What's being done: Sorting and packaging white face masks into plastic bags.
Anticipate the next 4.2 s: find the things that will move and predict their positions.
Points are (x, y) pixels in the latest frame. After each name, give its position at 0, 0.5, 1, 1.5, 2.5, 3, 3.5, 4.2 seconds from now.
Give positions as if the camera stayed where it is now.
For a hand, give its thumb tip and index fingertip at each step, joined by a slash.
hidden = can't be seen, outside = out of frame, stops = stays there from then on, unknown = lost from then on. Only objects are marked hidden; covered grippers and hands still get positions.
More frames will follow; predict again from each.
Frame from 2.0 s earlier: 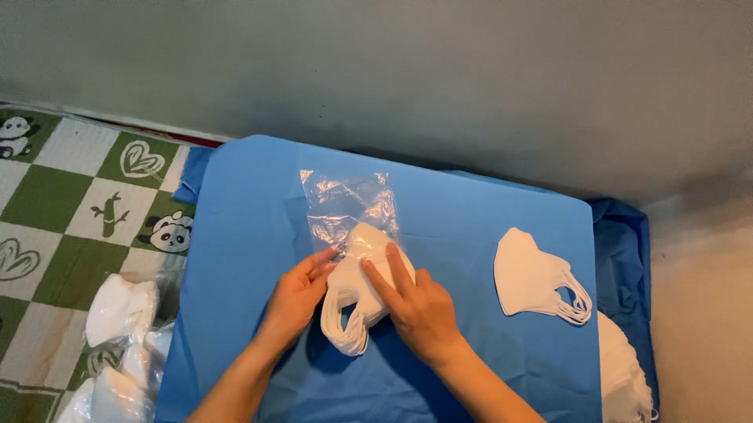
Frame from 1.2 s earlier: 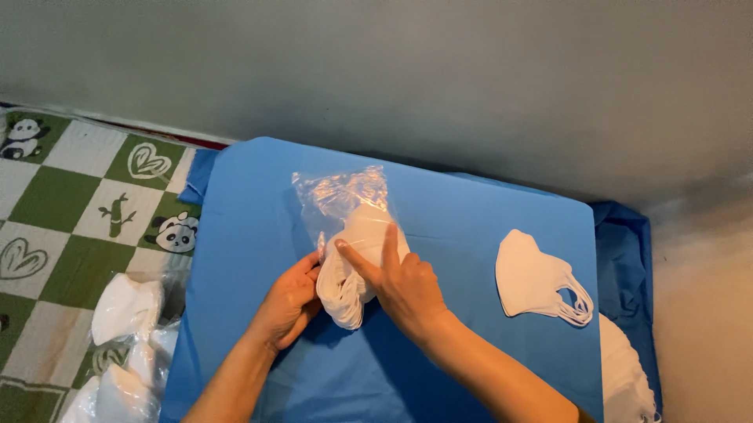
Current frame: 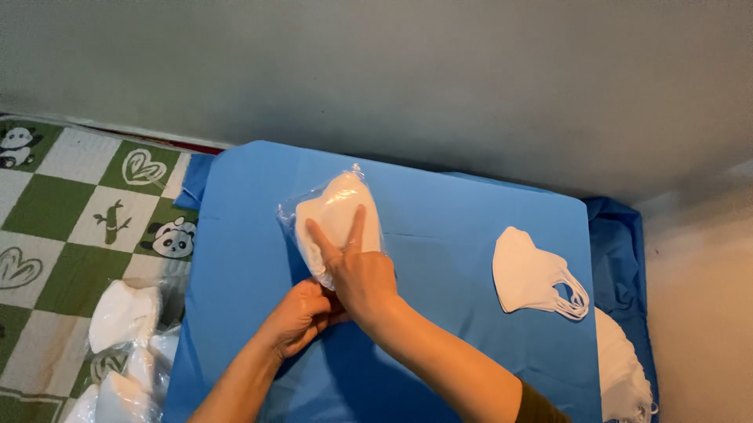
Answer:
clear plastic bag: (334, 229) (337, 232) (335, 228) (338, 226) (373, 257) (387, 266) (389, 256) (390, 251)
small stack of white masks: (338, 226) (338, 225) (341, 213) (345, 214) (375, 248) (390, 257) stops
left hand: (332, 307)/(350, 286) (318, 300)/(326, 294) (318, 265)/(326, 224) (321, 236)/(330, 215) (339, 285)/(345, 271) (358, 338)/(359, 290) (354, 285)/(345, 290) (359, 273)/(341, 244)
right hand: (345, 257)/(312, 217) (367, 291)/(348, 256) (364, 238)/(355, 218) (366, 239)/(360, 225) (374, 355)/(368, 324) (416, 332)/(411, 318) (425, 292)/(421, 297) (418, 282)/(419, 286)

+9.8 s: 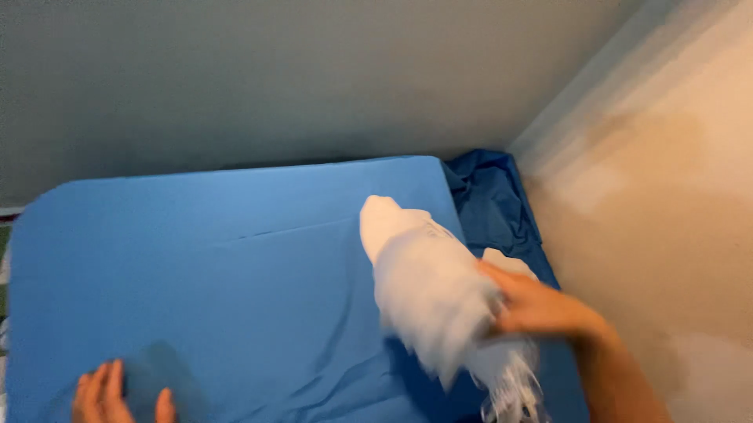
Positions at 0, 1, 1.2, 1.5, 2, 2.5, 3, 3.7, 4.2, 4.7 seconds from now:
large stack of white masks: (441, 300) (407, 256) stops
white face mask: hidden hidden hidden hidden hidden hidden (432, 258) (408, 295) (292, 278) (294, 294)
left hand: (168, 390)/(118, 365) (213, 366)/(177, 339) (215, 363)/(183, 337) (215, 358)/(186, 334) (212, 356)/(183, 332) (217, 356)/(187, 331) (208, 352)/(178, 329) (262, 336)/(247, 262) (225, 298)/(227, 274) (230, 302)/(233, 288)
right hand: (488, 336)/(454, 269) (402, 305)/(414, 275) (407, 305)/(419, 280) (406, 302)/(417, 279) (409, 303)/(420, 277) (414, 300)/(424, 274) (407, 299)/(418, 273) (429, 338)/(423, 314) (315, 289)/(315, 253) (319, 305)/(312, 278)

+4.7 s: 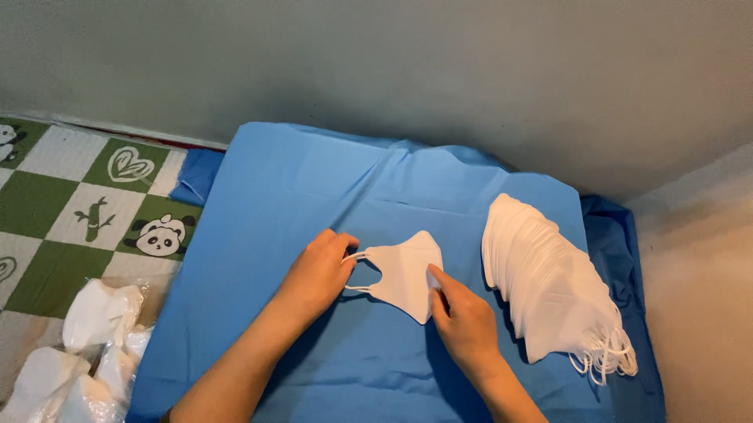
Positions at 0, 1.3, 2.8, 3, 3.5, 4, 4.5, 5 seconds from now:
white face mask: hidden (557, 306) (483, 312) (465, 300) (410, 279) (405, 279) (408, 283) (406, 285)
left hand: (351, 260)/(354, 247) (351, 259)/(343, 242) (276, 195)/(243, 168) (344, 231)/(325, 183) (353, 269)/(359, 254) (353, 272)/(356, 259) (347, 274)/(352, 264) (352, 283)/(347, 258)
right hand: (433, 297)/(434, 267) (530, 345)/(549, 316) (510, 355)/(517, 331) (492, 345)/(499, 308) (440, 303)/(447, 266) (431, 300)/(432, 270) (433, 309)/(434, 279) (513, 346)/(558, 311)

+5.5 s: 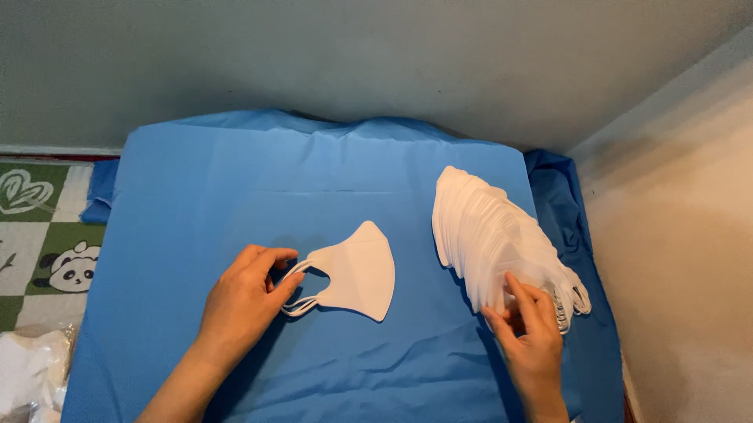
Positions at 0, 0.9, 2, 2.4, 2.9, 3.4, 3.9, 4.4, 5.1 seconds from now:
white face mask: (513, 270) (370, 275) (362, 276) (361, 275) (361, 275) (361, 275) hidden hidden hidden
white face mask: hidden hidden hidden (516, 277) (506, 279) (493, 303) (333, 280) (343, 279) (358, 270)
left hand: (297, 278)/(292, 257) (306, 280)/(311, 253) (305, 287)/(301, 267) (305, 281)/(299, 262) (304, 277)/(300, 260) (326, 317)/(312, 236) (292, 281)/(298, 256) (297, 283)/(298, 261) (302, 282)/(295, 256)
right hand: (484, 314)/(506, 275) (404, 289)/(406, 250) (453, 308)/(462, 272) (486, 320)/(517, 282) (518, 320)/(520, 302) (550, 311)/(527, 308) (386, 291)/(387, 246) (389, 290)/(389, 251) (474, 315)/(521, 272)

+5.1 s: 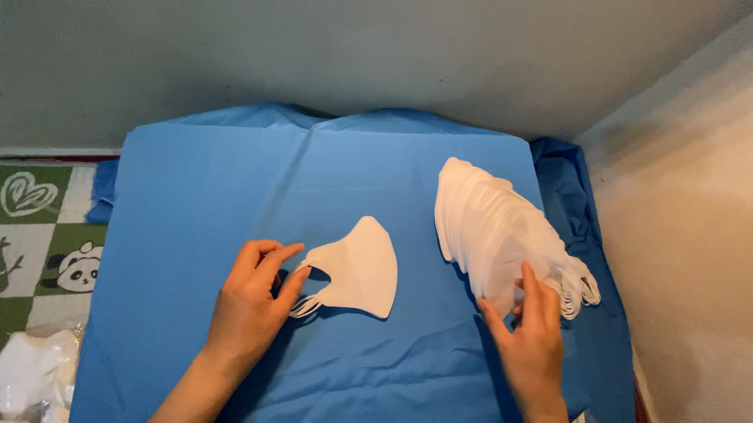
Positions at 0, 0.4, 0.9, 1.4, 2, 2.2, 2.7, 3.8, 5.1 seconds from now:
white face mask: (518, 264) (520, 266) (412, 290) (355, 270) (357, 267) (359, 267) (362, 268) hidden hidden
white face mask: hidden hidden hidden hidden hidden hidden (518, 265) (362, 273) (358, 271)
left hand: (305, 276)/(298, 249) (302, 276)/(299, 250) (334, 325)/(329, 238) (295, 279)/(300, 258) (297, 279)/(302, 259) (303, 283)/(298, 254) (307, 283)/(300, 255) (300, 280)/(306, 257) (308, 281)/(304, 249)
right hand: (479, 306)/(527, 262) (506, 312)/(517, 281) (451, 333)/(458, 285) (393, 284)/(389, 248) (393, 283)/(389, 252) (433, 292)/(437, 258) (481, 303)/(516, 263) (397, 286)/(401, 245) (477, 303)/(517, 261)

